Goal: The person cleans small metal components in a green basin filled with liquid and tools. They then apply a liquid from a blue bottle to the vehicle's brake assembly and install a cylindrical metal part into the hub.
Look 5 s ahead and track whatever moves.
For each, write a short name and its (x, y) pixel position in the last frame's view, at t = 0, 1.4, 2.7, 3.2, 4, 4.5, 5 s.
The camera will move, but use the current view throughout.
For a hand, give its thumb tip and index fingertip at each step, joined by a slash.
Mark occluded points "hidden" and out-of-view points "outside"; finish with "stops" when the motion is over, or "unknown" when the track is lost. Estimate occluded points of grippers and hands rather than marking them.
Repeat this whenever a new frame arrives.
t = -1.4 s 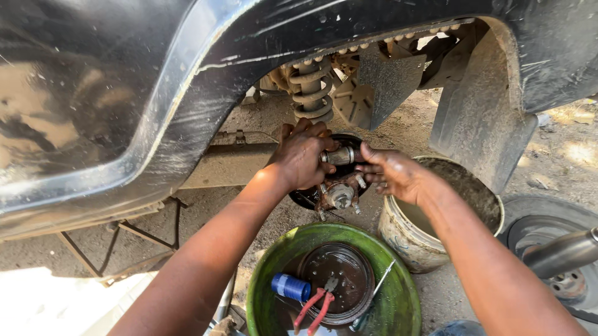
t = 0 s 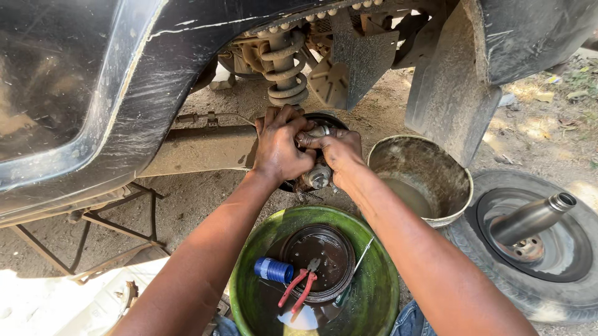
right hand: (318, 144)/(318, 144) (325, 123)/(335, 135) (319, 107)/(315, 121) (313, 117)/(332, 130) (314, 117)/(314, 128) (325, 99)/(316, 123) (329, 110)/(325, 129)

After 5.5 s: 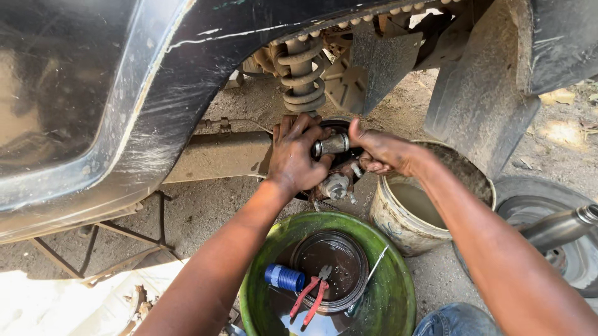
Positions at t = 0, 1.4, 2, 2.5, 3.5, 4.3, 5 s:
right hand: (356, 118)/(353, 130) (376, 183)/(350, 144) (370, 103)/(337, 146) (379, 107)/(340, 142) (358, 113)/(346, 146) (368, 103)/(345, 148) (355, 109)/(354, 124)

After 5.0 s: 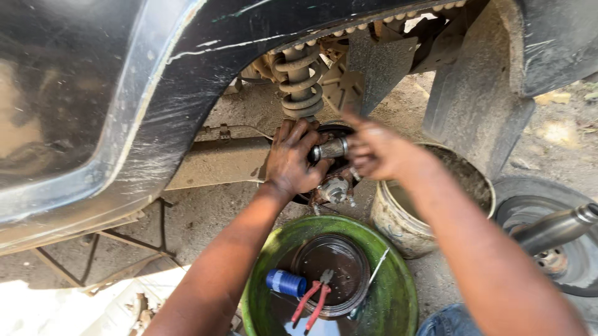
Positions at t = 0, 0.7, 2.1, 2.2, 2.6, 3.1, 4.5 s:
right hand: (351, 112)/(350, 126) (355, 115)/(349, 148) (358, 111)/(354, 131) (365, 110)/(338, 146) (354, 115)/(343, 140) (362, 107)/(361, 125) (356, 186)/(343, 154)

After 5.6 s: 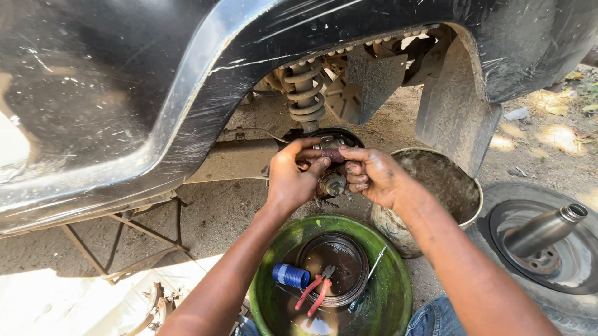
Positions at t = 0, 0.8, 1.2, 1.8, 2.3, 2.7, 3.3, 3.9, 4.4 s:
small piece of dark brown sandpaper: (332, 156) (309, 155) (309, 152) (304, 161) (314, 155) (311, 152) (315, 149) hidden hidden
left hand: (327, 161)/(319, 140) (306, 162)/(303, 141) (307, 157)/(305, 142) (295, 163)/(298, 154) (304, 159)/(309, 150) (304, 150)/(306, 147) (306, 149)/(317, 146) (297, 143)/(297, 154) (312, 163)/(310, 168)
right hand: (342, 149)/(342, 154) (318, 160)/(321, 160) (316, 157)/(320, 156) (308, 172)/(307, 162) (331, 168)/(325, 162) (336, 123)/(346, 135) (325, 102)/(331, 119) (327, 103)/(336, 109) (325, 103)/(326, 126)

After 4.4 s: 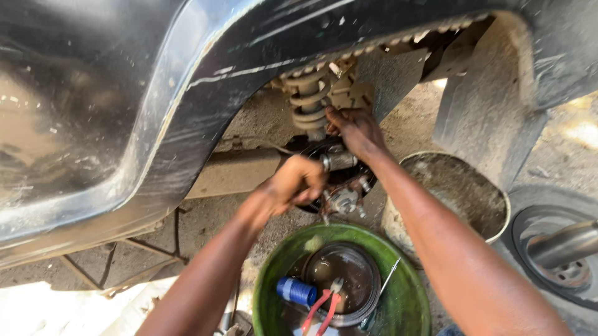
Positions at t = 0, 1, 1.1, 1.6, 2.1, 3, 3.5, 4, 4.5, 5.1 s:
left hand: (316, 179)/(314, 185) (313, 168)/(306, 175) (314, 168)/(309, 174) (316, 175)/(308, 179) (309, 173)/(310, 178) (314, 180)/(298, 189) (339, 171)/(317, 185) (330, 155)/(335, 166) (304, 121)/(318, 136) (322, 207)/(297, 201)

